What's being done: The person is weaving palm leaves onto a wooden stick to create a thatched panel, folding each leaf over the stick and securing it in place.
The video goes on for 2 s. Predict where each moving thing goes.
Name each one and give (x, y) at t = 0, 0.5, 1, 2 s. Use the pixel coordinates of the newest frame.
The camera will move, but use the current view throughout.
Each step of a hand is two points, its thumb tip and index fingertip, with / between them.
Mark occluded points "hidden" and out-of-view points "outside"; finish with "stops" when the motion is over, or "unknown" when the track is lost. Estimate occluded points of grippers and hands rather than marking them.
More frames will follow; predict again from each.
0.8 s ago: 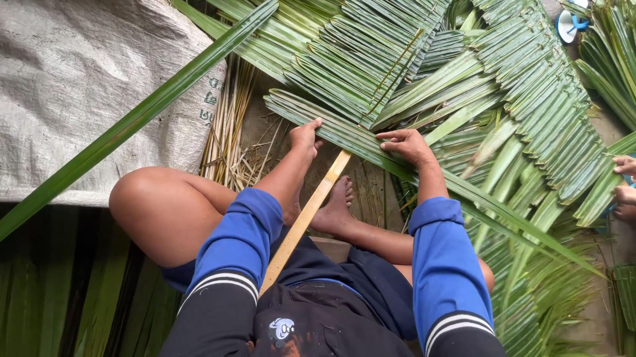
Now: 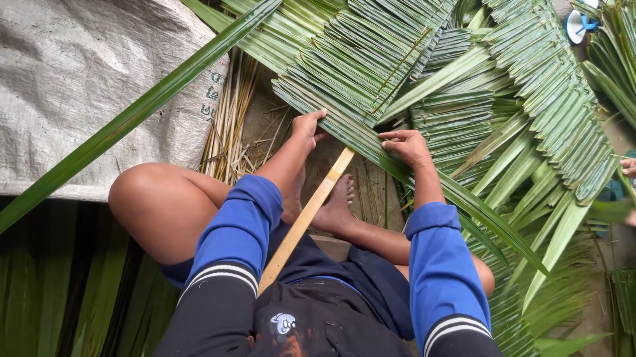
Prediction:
long green palm leaf: (396, 162) (396, 163) (396, 163) (386, 179)
left hand: (325, 110)/(315, 115) (327, 111)/(316, 118) (350, 126)/(338, 134) (347, 130)/(337, 136)
right hand: (383, 148)/(383, 137) (383, 147)/(383, 136) (382, 148)/(382, 136) (360, 144)/(363, 142)

